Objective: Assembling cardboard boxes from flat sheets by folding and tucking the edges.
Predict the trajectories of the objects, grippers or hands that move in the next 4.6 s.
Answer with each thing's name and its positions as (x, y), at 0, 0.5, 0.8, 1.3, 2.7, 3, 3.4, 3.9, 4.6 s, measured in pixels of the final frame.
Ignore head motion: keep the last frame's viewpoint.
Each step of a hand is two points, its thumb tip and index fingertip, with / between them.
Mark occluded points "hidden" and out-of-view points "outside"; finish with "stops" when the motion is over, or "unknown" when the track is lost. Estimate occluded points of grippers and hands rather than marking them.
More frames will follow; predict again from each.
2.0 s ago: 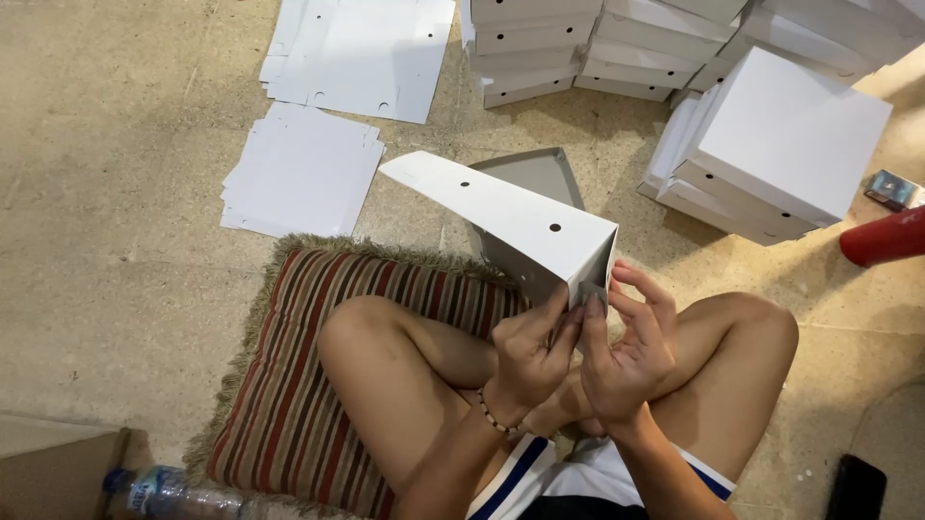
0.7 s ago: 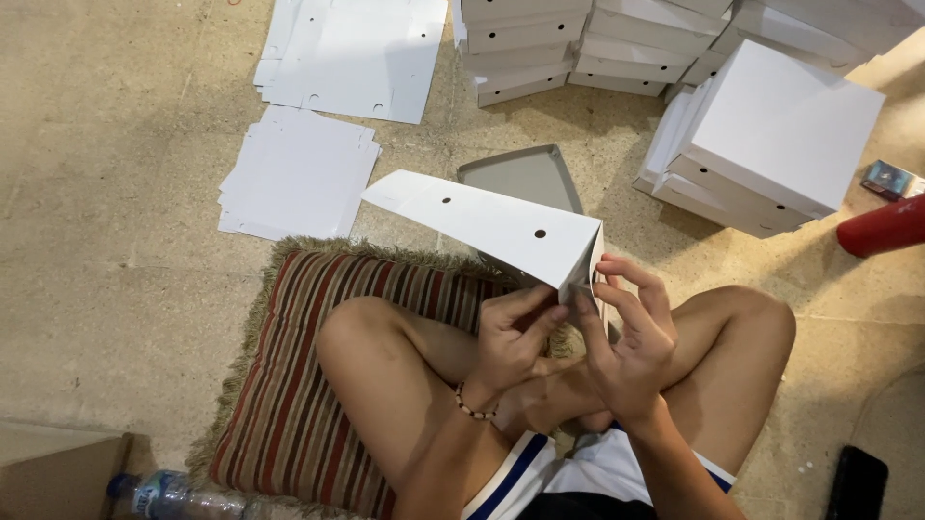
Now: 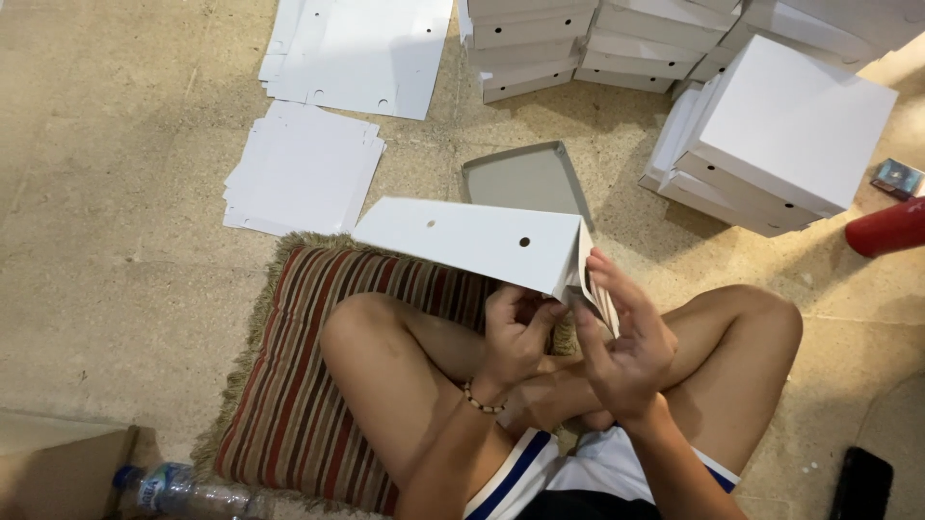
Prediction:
deep white cardboard box base with holes: (499, 248) (515, 226) (526, 248) (520, 241) (522, 249) (592, 250) (657, 254) (610, 250) (565, 222)
left hand: (570, 303)/(565, 306) (563, 271)/(560, 273) (487, 230)/(489, 224) (545, 270)/(532, 257) (586, 312)/(575, 309) (626, 363)/(618, 343) (617, 380)/(622, 366) (613, 330)/(613, 318) (596, 286)/(593, 283)
right hand: (575, 300)/(582, 277) (561, 313)/(550, 271) (589, 320)/(631, 267) (609, 338)/(612, 333) (572, 324)/(595, 285) (628, 339)/(662, 306) (664, 339)/(719, 308) (642, 349)/(662, 335) (629, 291)/(634, 282)

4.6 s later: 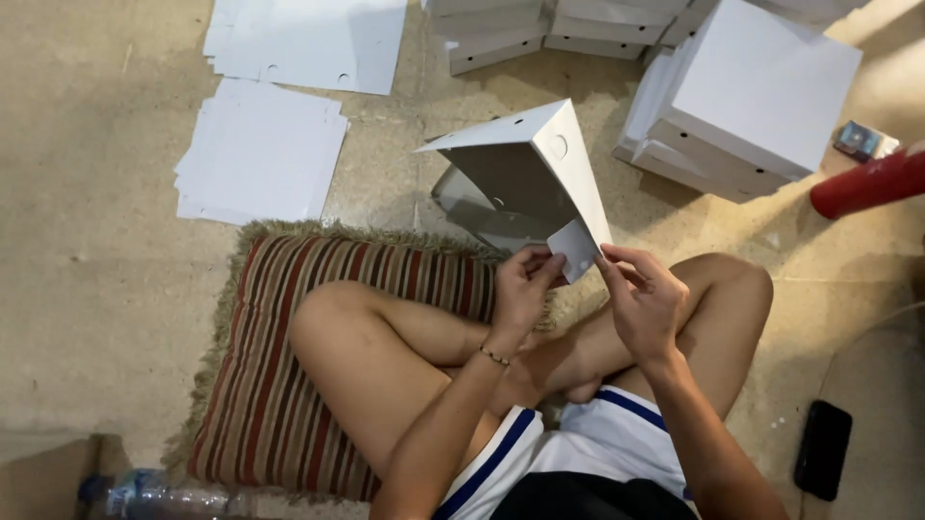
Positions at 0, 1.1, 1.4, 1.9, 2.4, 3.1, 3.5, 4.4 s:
deep white cardboard box base with holes: (532, 191) (524, 177) (536, 178) (538, 183) (546, 193) (576, 215) (582, 226) (524, 174)
left hand: (564, 256)/(562, 253) (556, 248)/(555, 239) (563, 253)/(557, 240) (577, 266)/(558, 246) (559, 265)/(555, 257) (559, 301)/(557, 299) (513, 275)/(525, 273) (526, 251)/(528, 221)
right hand: (596, 259)/(600, 249) (576, 255)/(576, 248) (572, 255)/(571, 251) (570, 271)/(569, 261) (561, 320)/(562, 286) (675, 223)/(695, 182) (653, 227)/(661, 186) (540, 299)/(556, 247)

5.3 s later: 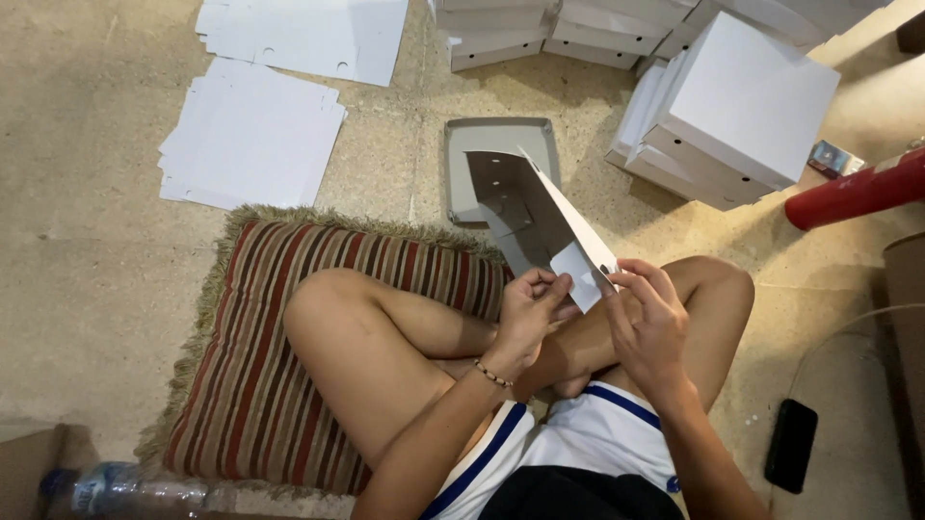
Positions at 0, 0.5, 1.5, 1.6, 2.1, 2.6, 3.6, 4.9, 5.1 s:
deep white cardboard box base with holes: (542, 227) (532, 228) (541, 229) (548, 231) (558, 255) (559, 254) (554, 250) stops
left hand: (569, 274)/(562, 285) (563, 271)/(560, 280) (569, 275)/(564, 274) (580, 283)/(572, 278) (582, 293)/(560, 262) (536, 243)/(526, 230) (549, 251)/(546, 230) stops
right hand: (602, 285)/(607, 279) (590, 289)/(591, 280) (570, 315)/(574, 292) (580, 309)/(592, 296) (567, 247)/(574, 228) (558, 252)/(558, 240) (561, 240)/(565, 238) (557, 231)/(564, 231) (558, 230)/(564, 231)

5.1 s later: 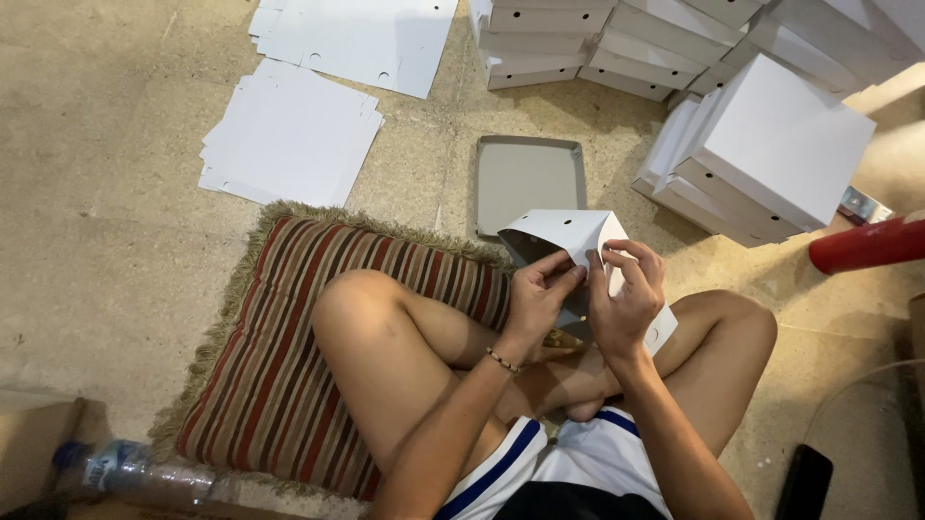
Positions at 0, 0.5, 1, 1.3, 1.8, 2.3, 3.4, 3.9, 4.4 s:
deep white cardboard box base with holes: (582, 272) (580, 273) (582, 273) (586, 273) (588, 267) (584, 277) (679, 307) (680, 299) (594, 233)
shallow white cardboard lid with grey inside: (529, 183) (529, 183) (529, 183) (529, 183) (529, 183) (529, 183) (529, 183) (526, 200) (400, 112)
left hand: (582, 271)/(582, 253) (581, 273)/(581, 256) (583, 276)/(581, 261) (584, 277)/(583, 256) (566, 267)/(573, 249) (563, 252)/(568, 260) (513, 226)/(494, 196) (456, 208)/(456, 196) (321, 165)/(310, 147)
right hand: (592, 253)/(598, 254) (589, 255)/(596, 256) (585, 260)/(591, 260) (584, 265)/(590, 260) (581, 271)/(579, 256) (581, 331)/(617, 263) (734, 361)/(738, 325) (726, 352)/(734, 319) (645, 259)/(646, 250)

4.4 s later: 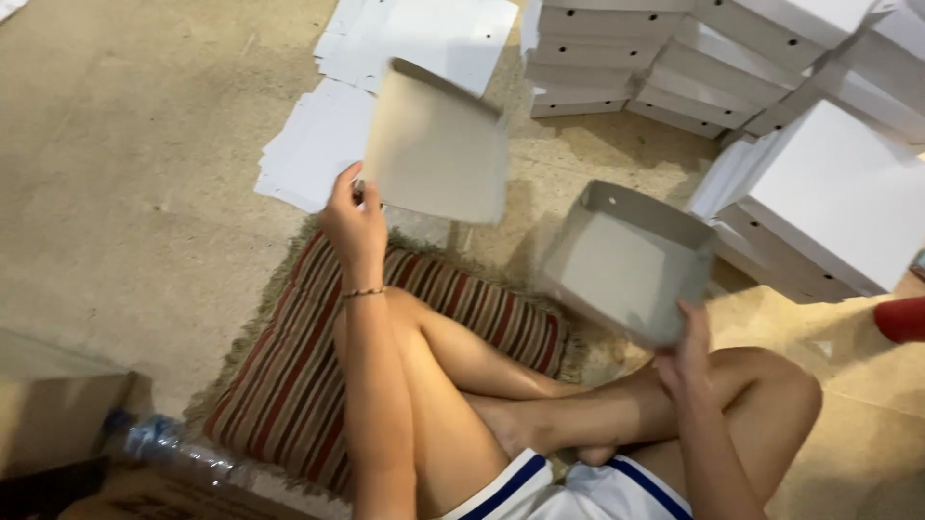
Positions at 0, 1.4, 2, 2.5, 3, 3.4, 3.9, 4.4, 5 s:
deep white cardboard box base with holes: (629, 267) (535, 255) stops
shallow white cardboard lid with grey inside: (437, 144) (651, 238) (646, 289) (686, 336) (677, 287) (574, 230) (552, 227) (559, 228) (562, 230)
left hand: (365, 184)/(357, 166) (511, 242)/(513, 228) (532, 270)/(530, 259) (623, 394)/(632, 373) (494, 340)/(531, 365) (527, 248)/(512, 229) (504, 236)/(493, 225) (509, 242)/(489, 249) (502, 236)/(491, 240)
right hand: (685, 296)/(688, 287) (627, 343)/(668, 307) (617, 387)/(657, 350) (699, 369)/(729, 341) (696, 332)/(688, 304) (624, 260)/(638, 264) (603, 247)/(623, 253) (603, 285)/(604, 296) (607, 291)/(602, 297)

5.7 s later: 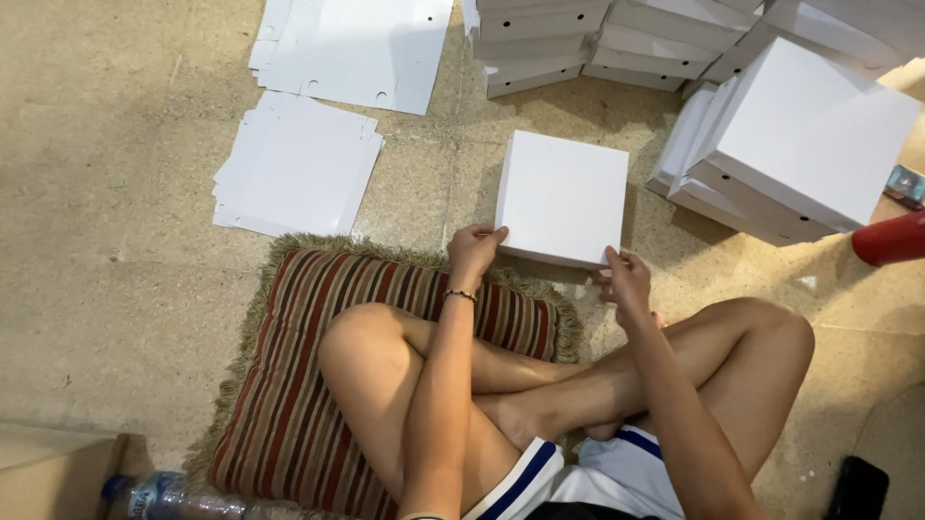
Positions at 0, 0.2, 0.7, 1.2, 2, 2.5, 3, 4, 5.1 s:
shallow white cardboard lid with grey inside: (562, 198) (568, 204) (569, 203) (567, 202) (584, 209) (575, 235) (578, 247) stops
left hand: (505, 228)/(493, 230) (515, 236)/(502, 238) (511, 233)/(498, 235) (505, 229)/(492, 230) (534, 170)/(499, 169) (546, 159)/(522, 164) (550, 169)/(530, 177) (554, 170)/(531, 177) (552, 171)/(524, 180)
right hand: (607, 249)/(616, 257) (612, 252)/(622, 262) (614, 255)/(623, 264) (609, 251)/(624, 250) (648, 175)/(652, 179) (639, 179)/(631, 179) (636, 186)/(627, 187) (629, 192)/(621, 195) (630, 191)/(622, 194)

